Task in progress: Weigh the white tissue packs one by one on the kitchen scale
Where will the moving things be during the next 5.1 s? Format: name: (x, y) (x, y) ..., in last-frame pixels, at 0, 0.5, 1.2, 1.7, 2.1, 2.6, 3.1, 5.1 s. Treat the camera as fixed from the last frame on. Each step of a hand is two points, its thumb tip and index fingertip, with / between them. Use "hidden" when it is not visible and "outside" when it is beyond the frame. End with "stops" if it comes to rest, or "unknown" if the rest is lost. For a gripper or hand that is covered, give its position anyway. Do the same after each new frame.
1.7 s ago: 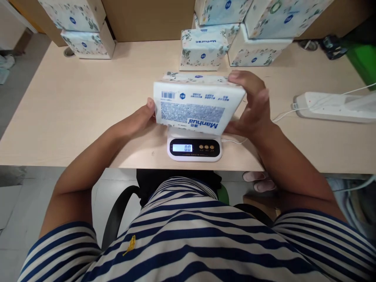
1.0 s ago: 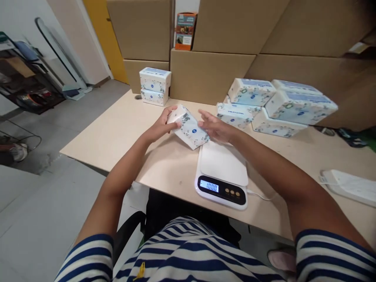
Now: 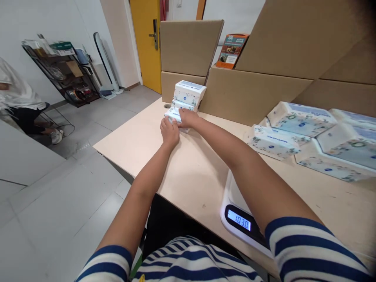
white floral tissue pack: (176, 117) (178, 109) (179, 106) stops
white floral tissue pack: (275, 143) (275, 143) (273, 138) (289, 142) (271, 176) (284, 177) (286, 178) (280, 177)
left hand: (173, 119)/(170, 115) (175, 118)/(177, 122) (173, 111)/(174, 115) (175, 112)/(176, 117) (177, 113)/(176, 116) (189, 115)/(184, 111) (238, 197)/(254, 153) (237, 191)/(246, 145)
right hand: (174, 125)/(178, 110) (175, 116)/(179, 106) (247, 147)/(255, 120) (272, 158)/(277, 117) (253, 189)/(246, 149) outside (274, 180)/(296, 155) unknown

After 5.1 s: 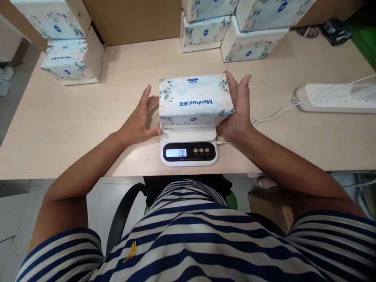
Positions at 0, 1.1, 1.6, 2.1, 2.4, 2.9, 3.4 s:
white floral tissue pack: (195, 100) (195, 100) (195, 100) (195, 100) (190, 100) (110, 90) (47, 45)
left hand: (161, 140)/(155, 82) (160, 135)/(157, 85) (148, 109)/(146, 88) (155, 115)/(146, 82) (119, 88)/(123, 76) (44, 76)/(56, 77) (37, 88)/(45, 88)

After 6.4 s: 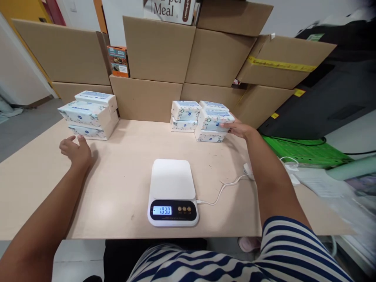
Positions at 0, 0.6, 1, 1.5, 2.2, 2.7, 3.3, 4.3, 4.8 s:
white floral tissue pack: (215, 120) (221, 112) (206, 148) (180, 165) stops
left hand: (82, 140)/(77, 138) (89, 144)/(81, 139) (91, 145)/(82, 138) unknown
right hand: (217, 126)/(218, 114) (222, 113)/(238, 95) (214, 152)/(228, 127) (188, 182)/(203, 149) (207, 182)/(196, 154) (214, 177)/(203, 153) (217, 176)/(206, 150) (228, 171)/(210, 148) (228, 172)/(209, 148)

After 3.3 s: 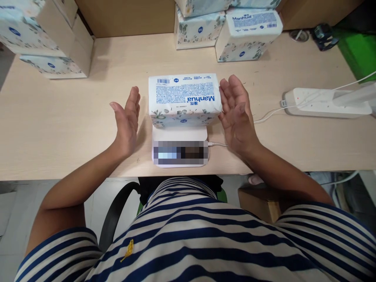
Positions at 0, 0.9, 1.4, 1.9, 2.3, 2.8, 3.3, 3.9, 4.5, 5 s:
white floral tissue pack: (184, 100) (184, 100) (184, 100) (156, 87) (64, 84) (57, 90) (55, 88) (49, 80) stops
white floral tissue pack: (203, 8) (203, 8) (203, 8) (203, 8) (203, 8) (203, 8) (203, 8) outside (183, 7) outside
right hand: (238, 109)/(224, 71) (259, 98)/(231, 65) (259, 99)/(231, 65) (165, 118)/(170, 37) (72, 99)/(77, 58) (73, 100)/(70, 74) (102, 109)/(80, 84) (188, 22)/outside (177, 37)/outside (170, 25)/outside

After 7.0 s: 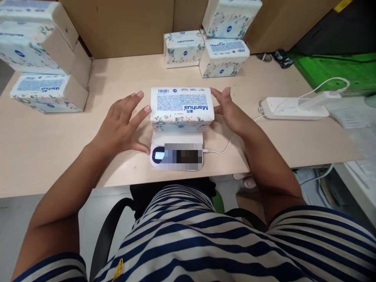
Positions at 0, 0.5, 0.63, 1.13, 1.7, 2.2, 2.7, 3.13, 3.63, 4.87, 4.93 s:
white floral tissue pack: (182, 109) (182, 109) (182, 109) (182, 109) (182, 109) (175, 110) (176, 119) (70, 52) (22, 94) (13, 79) (13, 79)
white floral tissue pack: (184, 49) (184, 49) (184, 49) (184, 49) (184, 49) (184, 49) (184, 49) (184, 49) (184, 49) (173, 60) (174, 59)
left hand: (147, 150)/(147, 110) (149, 158)/(143, 102) (151, 149)/(132, 95) (152, 140)/(137, 95) (138, 125)/(138, 95) (150, 142)/(144, 90) (157, 158)/(138, 99) (58, 89)/(33, 90) unknown

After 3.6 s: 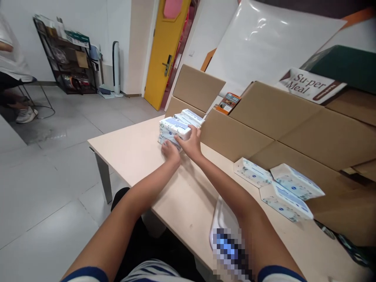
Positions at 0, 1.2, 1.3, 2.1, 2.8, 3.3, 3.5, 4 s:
white floral tissue pack: (253, 172) (251, 168) (252, 168) (239, 165) (246, 160) (257, 211) (260, 212) (272, 215)
right hand: (176, 138)/(187, 126) (243, 156)/(247, 155) (242, 159)/(245, 157) (234, 173)/(233, 156) (239, 167)/(254, 151) (256, 236)/(259, 191) (256, 235)/(263, 192) (322, 233)/(296, 203)

